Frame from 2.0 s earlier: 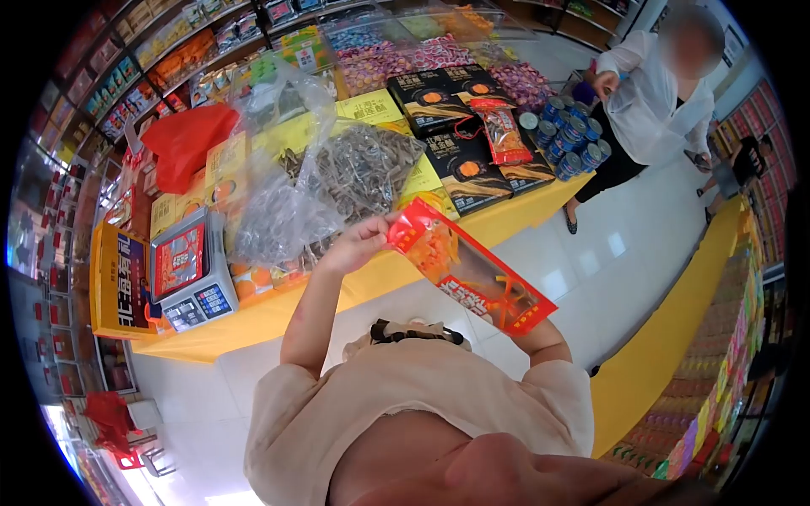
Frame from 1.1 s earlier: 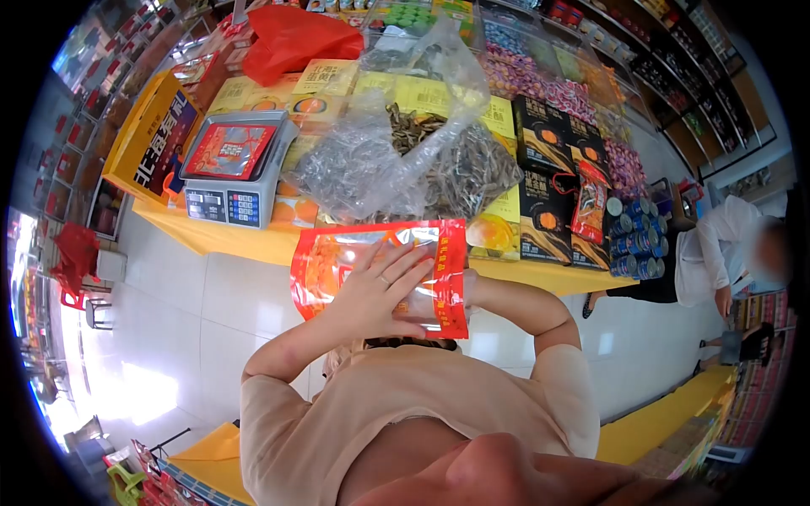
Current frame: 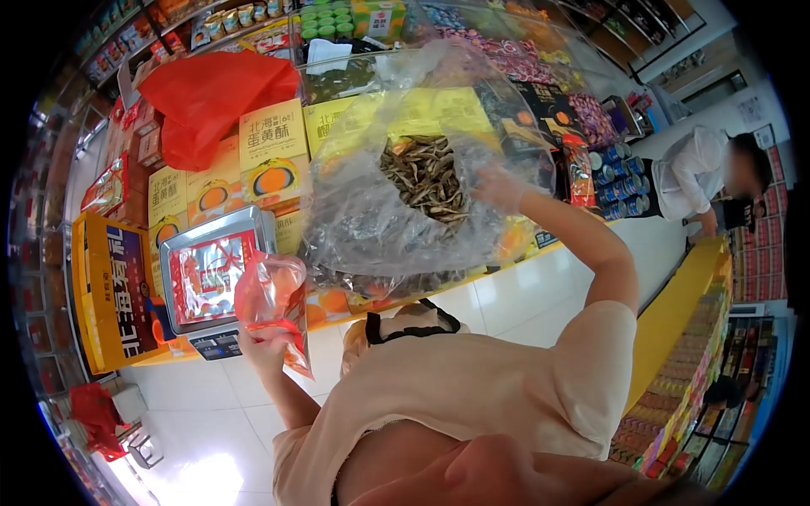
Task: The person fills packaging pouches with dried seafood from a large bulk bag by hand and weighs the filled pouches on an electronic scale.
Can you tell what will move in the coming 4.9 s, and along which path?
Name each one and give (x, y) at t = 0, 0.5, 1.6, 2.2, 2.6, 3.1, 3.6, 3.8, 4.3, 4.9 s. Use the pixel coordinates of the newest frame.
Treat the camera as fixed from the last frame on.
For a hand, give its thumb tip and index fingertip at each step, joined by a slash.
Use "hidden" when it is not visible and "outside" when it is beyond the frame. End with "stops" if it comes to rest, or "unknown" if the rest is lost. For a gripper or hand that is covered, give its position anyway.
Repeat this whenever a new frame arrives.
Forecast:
red and clear packaging pouch: (275, 307) (397, 241) (388, 226) (372, 243) (356, 258) (341, 272) (346, 269) (355, 259) (400, 188) (439, 191)
large clear plastic bag of dried fish: (411, 200) (423, 200) (431, 206) stops
handful of small dried fish: hidden hidden hidden hidden hidden hidden hidden (474, 178) (517, 128) (532, 144)
left hand: (291, 333)/(248, 299) (430, 289)/(408, 222) (418, 243)/(392, 206) (400, 266)/(371, 226) (384, 278)/(349, 239) (366, 290)/(329, 259) (372, 296)/(329, 260) (381, 288)/(342, 248) (440, 216)/(415, 160) (467, 204)/(445, 156)
right hand: (497, 202)/(474, 193) (522, 186)/(522, 185) (491, 140)/(490, 128) (457, 172)/(485, 171) (449, 166)/(467, 168) (459, 167)/(461, 163) (461, 178)/(474, 178) (474, 176)/(479, 174) (506, 127)/(507, 128) (518, 158)/(518, 132)

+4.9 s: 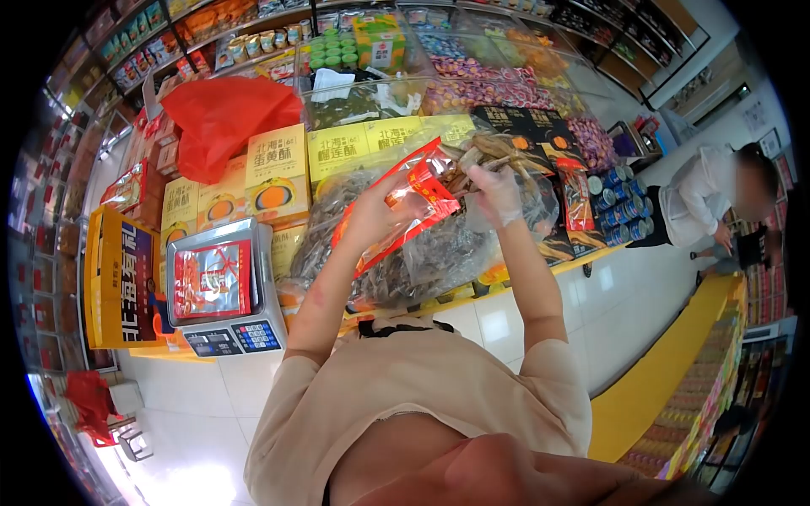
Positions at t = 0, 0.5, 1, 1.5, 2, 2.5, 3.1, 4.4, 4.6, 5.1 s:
red and clear packaging pouch: (399, 202) (404, 207) (394, 217) (331, 230) (315, 254) (319, 254) (315, 258) (381, 254) (375, 240) (334, 249)
handful of small dried fish: (487, 154) (447, 168) hidden hidden hidden hidden hidden hidden hidden hidden
handful of small dried fish: hidden hidden hidden hidden hidden hidden (462, 173) (409, 229) hidden hidden
left hand: (424, 214)/(406, 171) (419, 205)/(409, 175) (406, 221)/(397, 186) (333, 251)/(314, 220) (322, 282)/(295, 250) (327, 281)/(297, 252) (322, 286)/(297, 255) (397, 275)/(384, 223) (375, 267)/(361, 225) (339, 274)/(317, 244)
right hand: (472, 168)/(475, 144) (445, 183)/(429, 154) (443, 187)/(426, 173) (458, 194)/(464, 180) (447, 185)/(455, 173) (447, 179)/(455, 170) (458, 171)/(456, 163) (406, 209)/(401, 197) (425, 199)/(415, 185) (476, 222)/(488, 219)

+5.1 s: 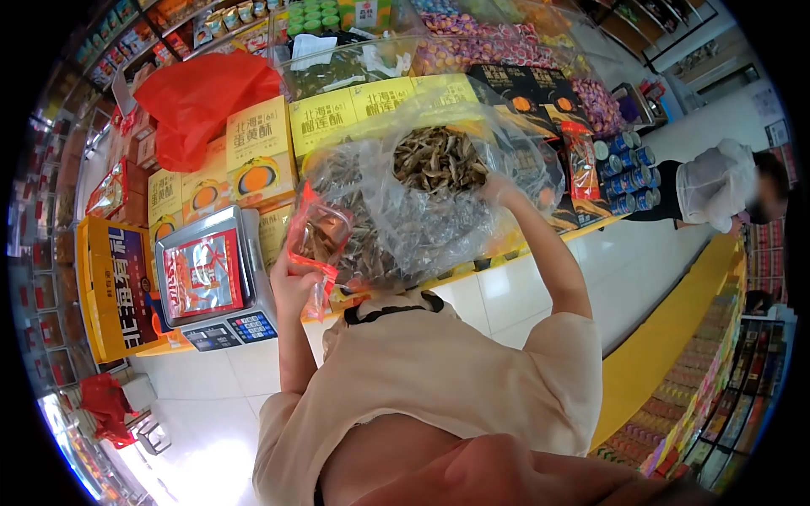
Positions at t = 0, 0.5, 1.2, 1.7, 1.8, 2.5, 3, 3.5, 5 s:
red and clear packaging pouch: (318, 244) (310, 243) (301, 259) (307, 258) (306, 259) (308, 265) (301, 270) (361, 186) (400, 201)
handful of small dried fish: hidden hidden hidden hidden hidden (470, 157) (473, 154) (491, 120) (454, 155)
left hand: (324, 274)/(300, 238) (318, 273)/(289, 237) (312, 290)/(283, 261) (319, 289)/(289, 256) (318, 289)/(286, 254) (318, 294)/(287, 267) (314, 308)/(282, 265) (379, 208)/(345, 156) (418, 218)/(403, 165)
right hand: (475, 195)/(489, 190) (483, 177)/(496, 176) (463, 191)/(489, 163) (464, 185)/(478, 163) (465, 184)/(480, 160) (462, 173)/(485, 155) (467, 164)/(479, 152) (515, 102)/(505, 96) (443, 170)/(461, 135)

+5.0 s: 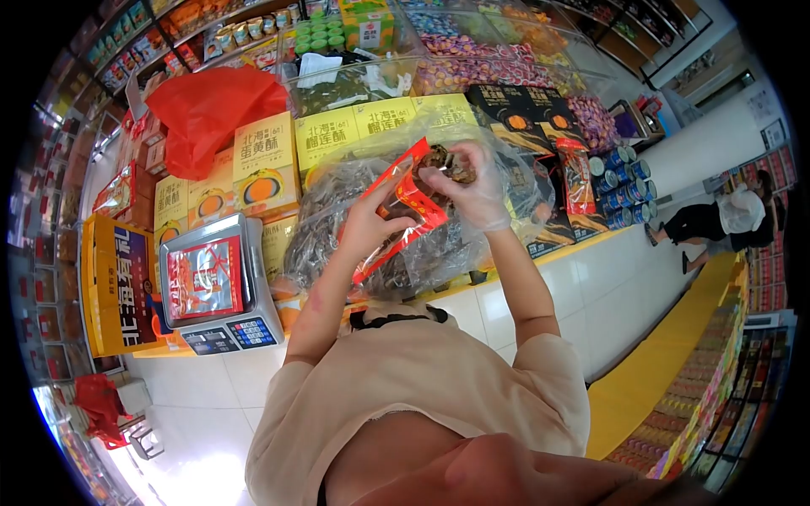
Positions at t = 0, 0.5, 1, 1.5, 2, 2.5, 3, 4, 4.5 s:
red and clear packaging pouch: (396, 209) (395, 211) (394, 217) (392, 213) (392, 216) (395, 226) (390, 227) (283, 247) (291, 253)
handful of small dried fish: (445, 164) (430, 165) (418, 168) (423, 162) (425, 171) (420, 169) (412, 212) hidden hidden
left hand: (412, 225)/(399, 176) (410, 226)/(390, 182) (411, 225)/(388, 184) (403, 224)/(384, 181) (406, 229)/(388, 184) (409, 235)/(388, 186) (404, 248)/(388, 200) (294, 251)/(271, 230) (293, 260)/(275, 239)
right hand: (436, 178)/(453, 146) (418, 191)/(426, 140) (408, 178)/(410, 146) (418, 170)/(420, 133) (409, 184)/(416, 167) (406, 176)/(419, 157) (430, 205)/(413, 198) (471, 176)/(450, 147) (478, 177)/(453, 147)

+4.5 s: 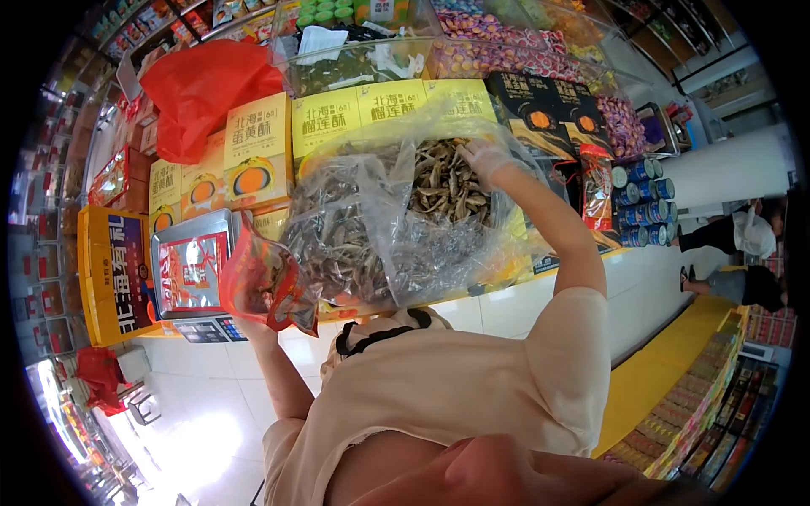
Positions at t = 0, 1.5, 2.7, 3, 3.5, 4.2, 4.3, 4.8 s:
red and clear packaging pouch: (266, 281) (255, 309) (250, 315) (253, 310) (303, 252) (411, 234) (410, 231) (402, 236)
handful of small dried fish: hidden hidden hidden hidden (486, 166) (501, 192) (498, 203) (450, 218)
left hand: (267, 288)/(248, 264) (257, 314)/(238, 294) (256, 323)/(229, 301) (265, 320)/(233, 295) (314, 287)/(277, 232) (440, 260)/(432, 195) (438, 256)/(428, 192) (415, 251)/(413, 196)
right hand: (487, 184)/(463, 147) (467, 169)/(463, 143) (470, 176)/(465, 158) (464, 166)/(469, 138) (501, 142)/(493, 137) (500, 185)/(512, 163) (493, 200)/(513, 169) (436, 238)/(448, 180)

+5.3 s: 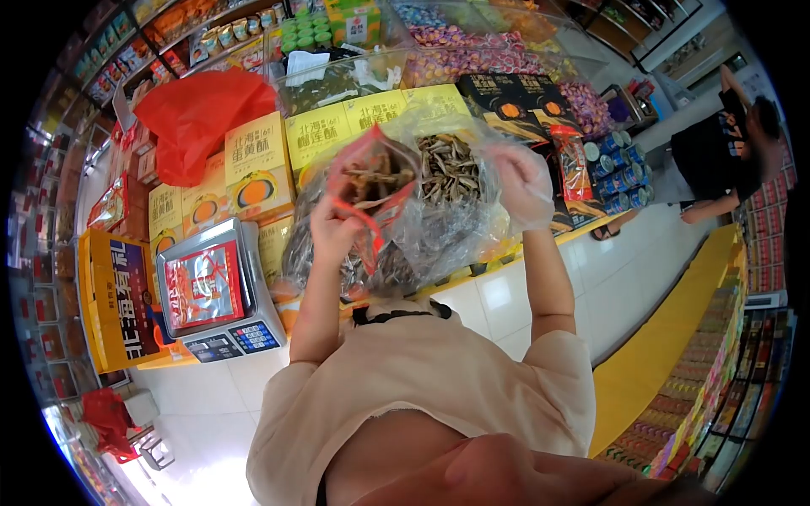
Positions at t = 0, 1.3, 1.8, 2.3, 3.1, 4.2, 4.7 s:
red and clear packaging pouch: (372, 190) (339, 229) (332, 238) (329, 244) stops
left hand: (373, 213)/(357, 176) (339, 256)/(324, 221) (334, 263)/(316, 227) (331, 266)/(316, 235) stops
right hand: (497, 160)/(488, 150) (470, 174)/(471, 173) (426, 171)/(432, 170) (426, 164)/(423, 151) (441, 160)/(442, 149) (427, 171)/(436, 167) (435, 164)/(440, 156)

